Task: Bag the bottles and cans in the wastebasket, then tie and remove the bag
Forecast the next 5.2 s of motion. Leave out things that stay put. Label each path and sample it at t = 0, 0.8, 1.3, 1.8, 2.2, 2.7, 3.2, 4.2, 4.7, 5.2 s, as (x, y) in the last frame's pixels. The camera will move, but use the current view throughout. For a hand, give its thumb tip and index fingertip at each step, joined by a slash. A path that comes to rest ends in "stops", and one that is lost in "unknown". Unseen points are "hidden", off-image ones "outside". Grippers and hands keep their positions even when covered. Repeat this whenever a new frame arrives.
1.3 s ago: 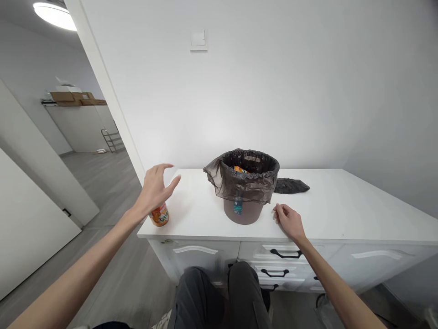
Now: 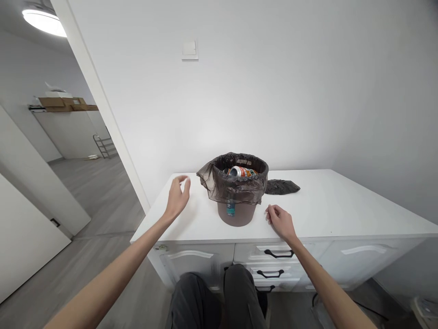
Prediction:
brown plastic wastebasket: (237, 199) (237, 199) (237, 199) (237, 199) (237, 199) (237, 199) (233, 208) (231, 205) stops
translucent black trash bag with cans and bottles: (235, 180) (235, 180) (235, 180) (235, 180) (235, 180) (239, 180) (236, 183) (241, 176) (236, 164) (232, 165)
left hand: (190, 179)/(189, 173) (182, 219)/(181, 210) (182, 219)/(181, 209) (182, 218)/(180, 208) (186, 210)/(184, 199) (213, 158)/(213, 168) (205, 167)/(198, 164) (180, 184)/(187, 183) (211, 149)/(215, 146) (201, 129)/(209, 136)
right hand: (268, 203)/(267, 214) (265, 207)/(266, 216) (267, 207)/(267, 216) (263, 206)/(264, 216) (265, 190)/(262, 195) (266, 164)/(258, 168) (262, 168)/(262, 168) (291, 210)/(289, 207) (268, 145)/(260, 147) (259, 122)/(264, 133)

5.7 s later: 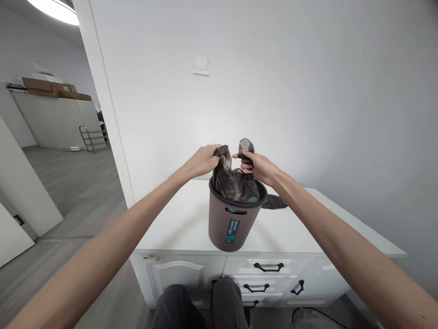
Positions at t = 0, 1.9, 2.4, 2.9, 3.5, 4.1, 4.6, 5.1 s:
translucent black trash bag with cans and bottles: (235, 181) (250, 185) (252, 185) (248, 189) (245, 188) (241, 189) (240, 186) (239, 193)
left hand: (219, 159)/(228, 161) (239, 181)/(245, 183) (245, 179)/(248, 180) (249, 179)/(250, 187) (241, 172)/(240, 179) (252, 165)/(251, 178) (243, 162)/(241, 169) (220, 168)/(218, 175)

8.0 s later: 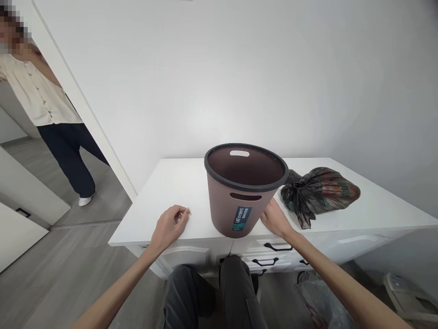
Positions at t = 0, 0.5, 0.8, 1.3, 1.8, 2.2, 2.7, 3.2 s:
empty black trash bag: hidden hidden hidden (284, 223) (378, 307) (363, 305) outside outside
left hand: (189, 210)/(188, 216) (189, 210)/(188, 217) (188, 212)/(187, 217) (189, 215)/(189, 219) (321, 262)/(308, 235) (301, 248)/(292, 250) outside unknown

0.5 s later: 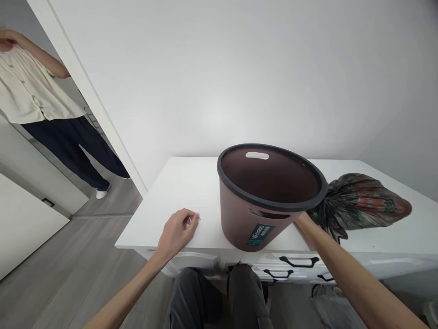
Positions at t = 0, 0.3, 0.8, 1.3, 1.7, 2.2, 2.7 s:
empty black trash bag: hidden hidden (317, 247) outside outside hidden hidden
left hand: (198, 216)/(196, 222) (197, 217)/(196, 222) (198, 223)/(197, 227) (386, 323)/(358, 275) (344, 287)/(326, 282) unknown

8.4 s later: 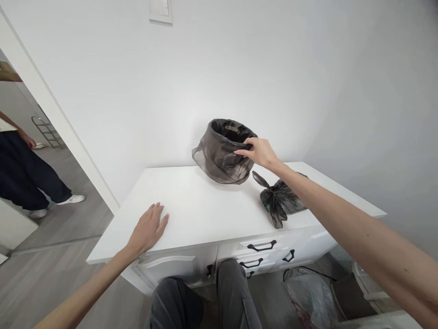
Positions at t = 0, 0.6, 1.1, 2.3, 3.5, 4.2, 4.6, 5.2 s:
brown plastic wastebasket: (228, 153) (255, 163) (262, 159) stops
translucent black trash bag with cans and bottles: (285, 198) (285, 198) (285, 198) (285, 198) (285, 198) (300, 191) (279, 198) (258, 206)
empty black trash bag: (225, 151) (253, 160) (260, 156) stops
left hand: (166, 217)/(163, 209) (166, 218)/(164, 208) (168, 218)/(164, 207) (167, 217)/(165, 205) (165, 217)/(163, 206) (165, 216)/(164, 206) (188, 220)/(193, 213) (223, 219)/(220, 218)
right hand: (230, 151)/(238, 151) (259, 152)/(265, 150) (261, 168)/(262, 159) (237, 213)/(237, 202) (239, 213)/(238, 204) (279, 197)/(274, 187) (261, 212)/(255, 202) (244, 220)/(237, 212)

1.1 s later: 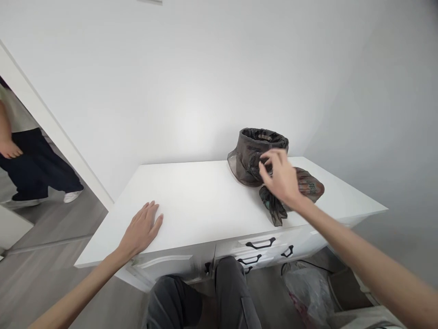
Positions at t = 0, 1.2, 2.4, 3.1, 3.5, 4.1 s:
translucent black trash bag with cans and bottles: (300, 188) (300, 188) (300, 188) (298, 188) (276, 196) (252, 205)
left hand: (162, 218)/(159, 207) (162, 217)/(160, 204) (159, 217)/(158, 205) (159, 216)/(158, 205) (183, 220)/(188, 213) (220, 220)/(217, 218)
right hand: (260, 165)/(261, 154) (235, 212)/(235, 200) (237, 212)/(236, 202) (279, 195)/(274, 185) (260, 211)/(254, 201) (242, 220)/(234, 212)

